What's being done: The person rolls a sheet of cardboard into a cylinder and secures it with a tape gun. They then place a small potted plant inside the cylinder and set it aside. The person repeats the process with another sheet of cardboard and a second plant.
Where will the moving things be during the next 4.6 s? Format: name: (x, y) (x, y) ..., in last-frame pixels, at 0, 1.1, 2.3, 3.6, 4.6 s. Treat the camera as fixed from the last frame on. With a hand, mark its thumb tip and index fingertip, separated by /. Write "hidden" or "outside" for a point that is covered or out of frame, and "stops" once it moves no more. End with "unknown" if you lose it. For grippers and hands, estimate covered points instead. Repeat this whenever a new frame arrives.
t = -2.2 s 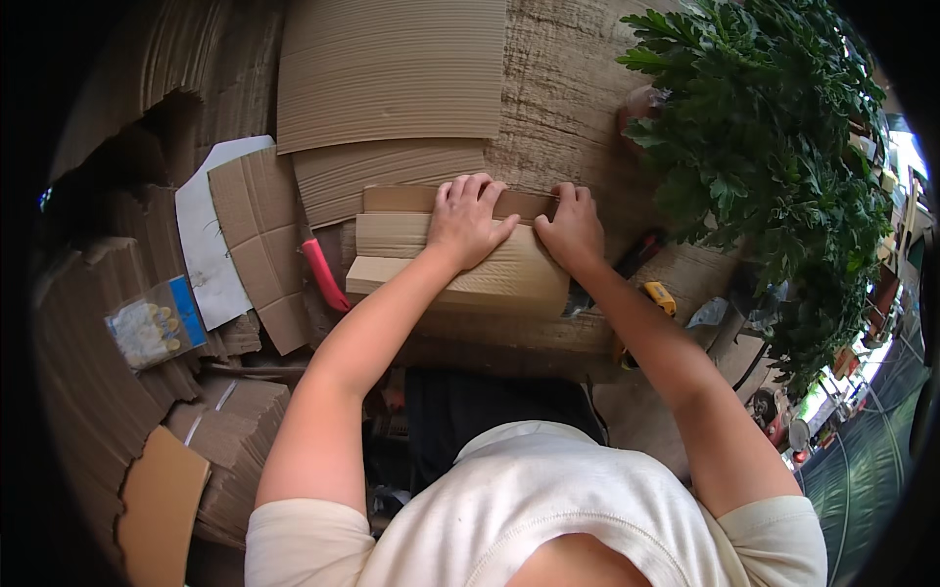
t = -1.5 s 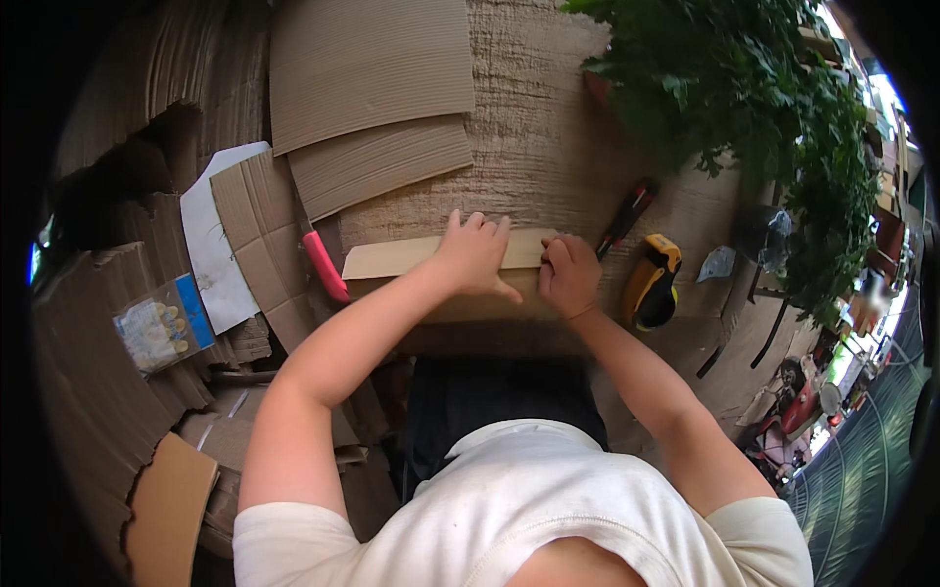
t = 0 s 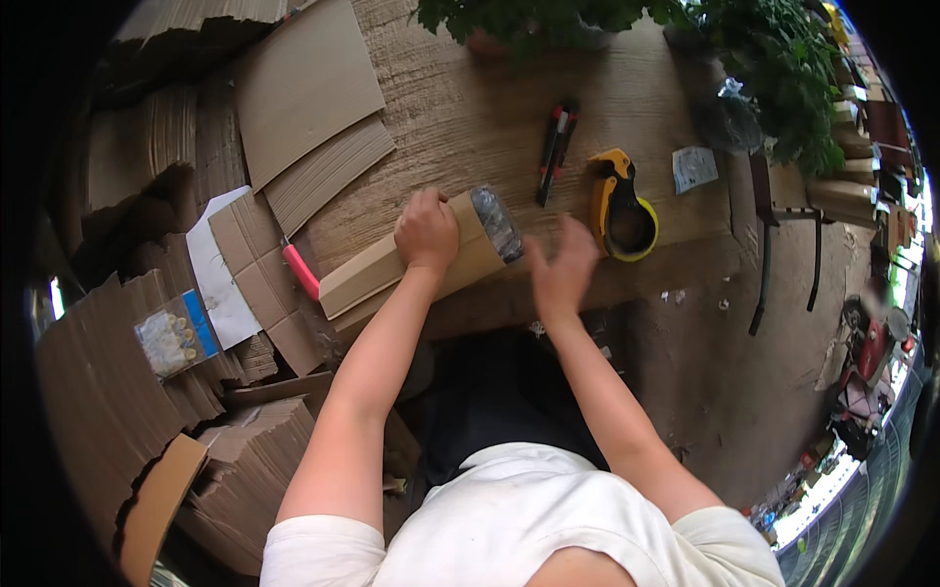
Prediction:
rolled cardboard sleeve with a potted plant inside: (416, 261) (406, 272) (409, 264) (416, 237) (390, 209)
yellow tape gun: (623, 207) (491, 210) (509, 246) (515, 279) (503, 233)
left hand: (440, 202)/(441, 201) (462, 222)/(462, 204) (468, 195)/(474, 183) (455, 156)/(453, 162) (429, 196)/(408, 118)
right hand: (527, 241)/(564, 215) (497, 191)/(498, 167) (517, 288)/(510, 223) (528, 325)/(517, 267) (531, 277)/(508, 226)

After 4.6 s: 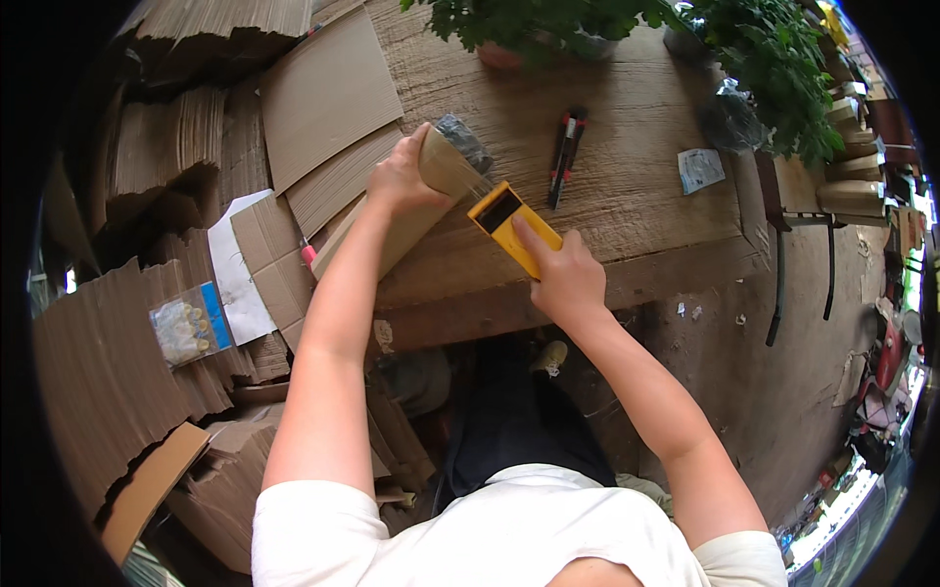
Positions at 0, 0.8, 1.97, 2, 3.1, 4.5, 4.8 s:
rolled cardboard sleeve with a potted plant inside: (407, 210) (393, 199) (394, 236) (391, 237) (430, 273) (399, 217) (388, 201)
yellow tape gun: (514, 230) (495, 207) (508, 251) (510, 254) (539, 299) (511, 243) (486, 216)
left hand: (444, 199)/(425, 124) (426, 186)/(426, 124) (462, 238)/(436, 167) (461, 238)/(435, 167) (471, 270)/(474, 203) (436, 217)/(415, 143) (414, 192)/(418, 132)
right hand: (543, 275)/(519, 222) (516, 254)/(499, 199) (531, 298)/(517, 243) (532, 302)/(519, 249) (552, 341)/(542, 287) (533, 282)/(513, 229) (507, 260)/(489, 203)

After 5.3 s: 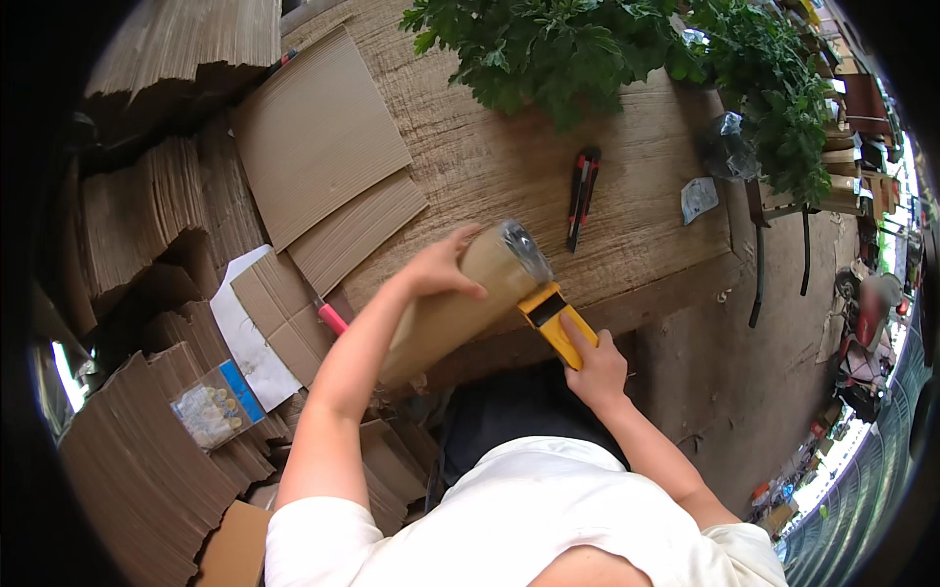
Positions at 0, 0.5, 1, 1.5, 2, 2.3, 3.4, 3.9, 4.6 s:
rolled cardboard sleeve with a potted plant inside: (455, 304) (410, 280) (433, 270) (411, 259) (449, 287) (409, 254) (397, 237) (429, 274) (404, 280)
yellow tape gun: (560, 326) (505, 255) (559, 302) (501, 244) (552, 307) (498, 249) (494, 231) (531, 280) (502, 259)
left hand: (480, 294)/(474, 225) (471, 266)/(431, 201) (465, 262)/(421, 194) (427, 241)/(410, 176) (470, 285)/(465, 212) (452, 276)/(423, 202) (419, 231)/(396, 160) (449, 269)/(433, 200) (467, 268)/(438, 200)
right hand: (575, 361)/(566, 317) (533, 294)/(509, 244) (583, 334)/(566, 297) (530, 276)/(503, 234) (574, 346)/(557, 299) (530, 293)/(505, 240) (522, 263)/(493, 218) (553, 321)/(536, 270) (533, 302)/(510, 251)

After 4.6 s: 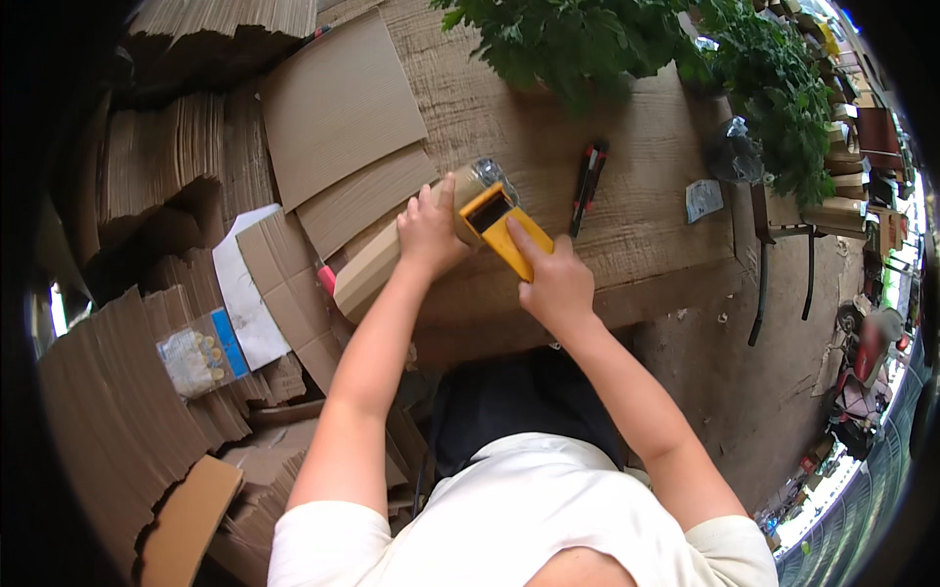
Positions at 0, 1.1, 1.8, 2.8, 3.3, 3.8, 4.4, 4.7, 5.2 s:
rolled cardboard sleeve with a potted plant inside: (407, 247) (419, 219) (423, 229) (441, 242) (432, 274) (439, 250) (446, 235) (443, 232) (440, 229)
yellow tape gun: (505, 230) (509, 234) (552, 262) (569, 221) (559, 268) (576, 238) (542, 344) (497, 349) (487, 312)
left hand: (471, 245)/(449, 173) (433, 213)/(439, 159) (449, 226)/(441, 162) (506, 196)/(509, 202) (431, 286)/(409, 256) (504, 285)/(507, 213) (504, 250)/(512, 195) stops
right hand: (533, 278)/(513, 222) (527, 273)/(513, 225) (570, 298)/(561, 250) (606, 251)/(584, 202) (599, 287)/(566, 262) (608, 256)/(575, 215) (555, 371)/(562, 320) (514, 368)/(513, 324) (490, 328)/(485, 300)

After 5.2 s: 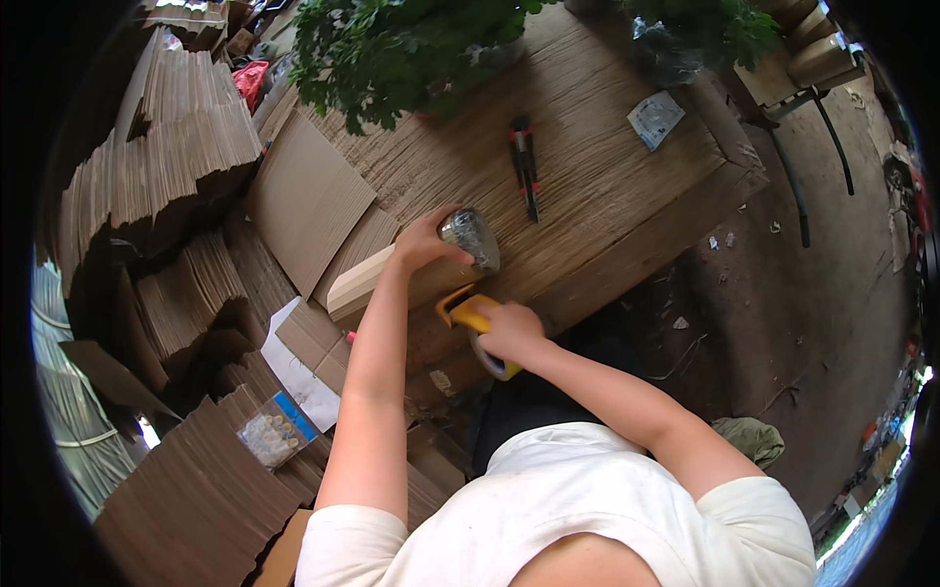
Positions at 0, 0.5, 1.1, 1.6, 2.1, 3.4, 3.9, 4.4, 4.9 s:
rolled cardboard sleeve with a potted plant inside: (416, 267) (412, 277) (412, 277) (400, 264) (387, 247) (391, 234) (391, 243) (392, 251) (395, 252)
yellow tape gun: (480, 324) (535, 291) (527, 258) (495, 206) (495, 172) (478, 283) (507, 276) (463, 273) (603, 188)
left hand: (467, 260)/(459, 206) (428, 273)/(430, 278) (441, 280)/(444, 278) (466, 274)/(420, 254) (448, 205)/(439, 185) (428, 190)/(427, 178) (415, 202)/(411, 190) (410, 203)/(406, 195) (422, 202)/(415, 190)
right hand: (486, 338)/(477, 314) (580, 313)/(539, 285) (581, 250)/(530, 254) (553, 202)/(498, 202) (545, 180)/(494, 158) (486, 306)/(482, 263) (515, 292)/(495, 258) (474, 296)/(464, 284) (597, 235)/(607, 196)

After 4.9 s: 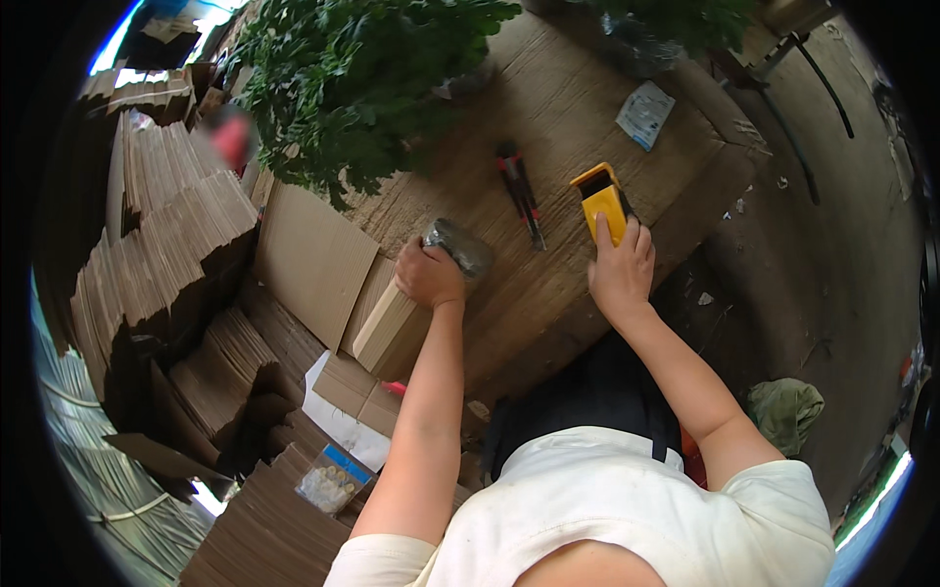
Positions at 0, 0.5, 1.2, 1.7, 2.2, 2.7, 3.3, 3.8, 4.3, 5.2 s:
rolled cardboard sleeve with a potted plant inside: (411, 301) (406, 308) (410, 304) (394, 363) (395, 390) (450, 353) stops
yellow tape gun: (604, 207) (567, 235) (567, 235) (567, 235) (567, 235) (567, 235) (584, 224) (609, 239) (619, 256) (547, 383)
left hand: (426, 248)/(417, 237) (435, 257)/(424, 244) (350, 342)/(357, 341) (441, 386)/(429, 398) (433, 414)/(432, 417) (461, 361)/(457, 370) (462, 370)/(435, 375) (437, 293)/(432, 291) (519, 228)/(531, 232) (439, 262)/(410, 257)
right hand: (605, 253)/(608, 213) (455, 255)/(453, 223) (449, 240)/(463, 220) (497, 302)/(482, 269) (398, 348)/(372, 325) (537, 273)/(535, 258) (584, 272)/(593, 260) (652, 255)/(633, 243) (690, 281)/(646, 216) (579, 411)/(562, 346)

